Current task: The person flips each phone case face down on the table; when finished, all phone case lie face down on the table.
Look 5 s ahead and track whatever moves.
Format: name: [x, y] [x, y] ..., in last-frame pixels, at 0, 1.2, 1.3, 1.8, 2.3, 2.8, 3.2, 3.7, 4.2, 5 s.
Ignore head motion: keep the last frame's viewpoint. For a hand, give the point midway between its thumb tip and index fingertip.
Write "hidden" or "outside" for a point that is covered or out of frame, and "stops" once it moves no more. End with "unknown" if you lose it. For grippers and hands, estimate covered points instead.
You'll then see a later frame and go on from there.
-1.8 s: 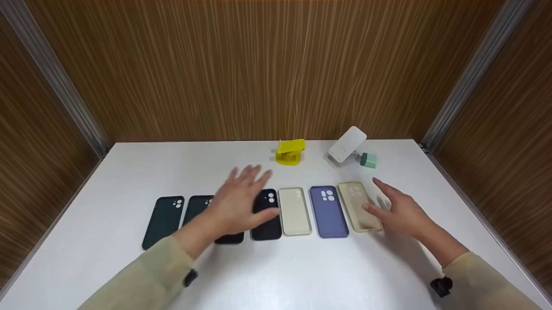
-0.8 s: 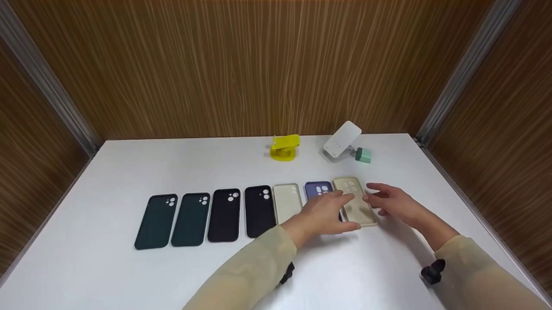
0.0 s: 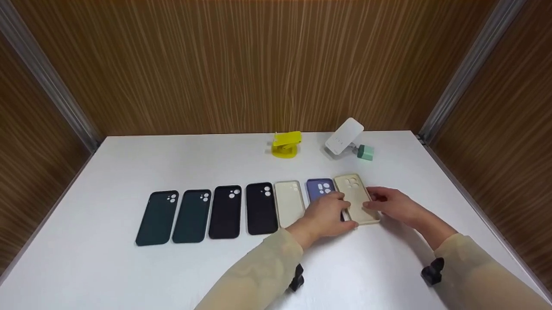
left hand: [357, 212] [366, 205] [370, 201] [371, 199] [368, 199] [371, 201] [368, 200] [368, 200] [362, 199] [357, 197]

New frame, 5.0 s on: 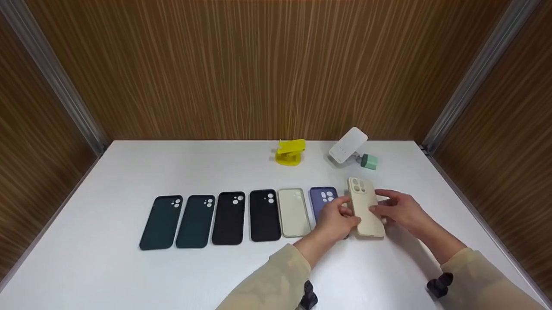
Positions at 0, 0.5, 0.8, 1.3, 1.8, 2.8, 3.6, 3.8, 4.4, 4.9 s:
left hand: [360, 206] [361, 210] [364, 214] [359, 213] [359, 212] [359, 211] [326, 209] [324, 214] [325, 221] [325, 223]
right hand: [375, 198] [375, 201] [375, 202] [374, 202] [374, 202] [374, 204] [356, 200] [350, 204] [346, 209] [344, 211]

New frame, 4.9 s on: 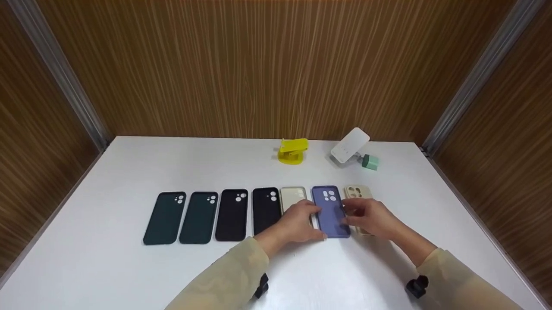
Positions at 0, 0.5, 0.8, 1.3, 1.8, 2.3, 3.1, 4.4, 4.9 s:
left hand: [327, 221] [326, 221] [326, 220] [326, 217] [335, 212] [341, 215] [340, 212] [341, 209] [336, 209]
right hand: [346, 209] [348, 203] [348, 201] [347, 200] [347, 199] [346, 200] [342, 201] [338, 201] [334, 202]

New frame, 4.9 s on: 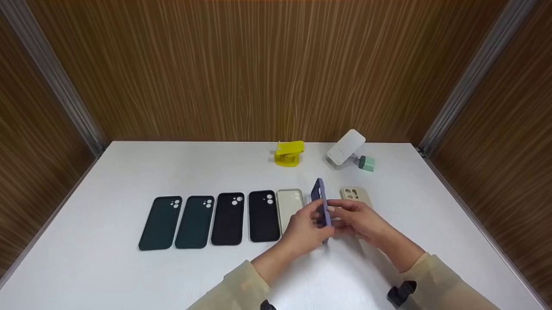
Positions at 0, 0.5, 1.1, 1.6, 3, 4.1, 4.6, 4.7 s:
lavender phone case: [321, 208] [323, 208] [328, 206] [330, 212] [327, 217] stops
left hand: [333, 211] [326, 206] [324, 208] [321, 207] [319, 211] [292, 206] [289, 215] [289, 215]
right hand: [332, 205] [332, 206] [340, 200] [342, 204] [340, 210] [318, 208] [310, 211] [309, 211]

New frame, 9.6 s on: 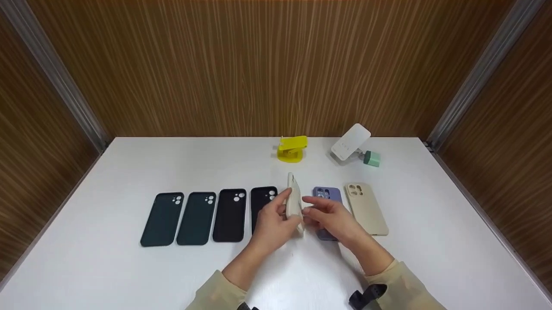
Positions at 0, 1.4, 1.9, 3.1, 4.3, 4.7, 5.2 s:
left hand: [299, 201] [293, 203] [293, 208] [292, 211] [262, 215] stops
right hand: [309, 202] [316, 199] [315, 205] [315, 208] [284, 211] stops

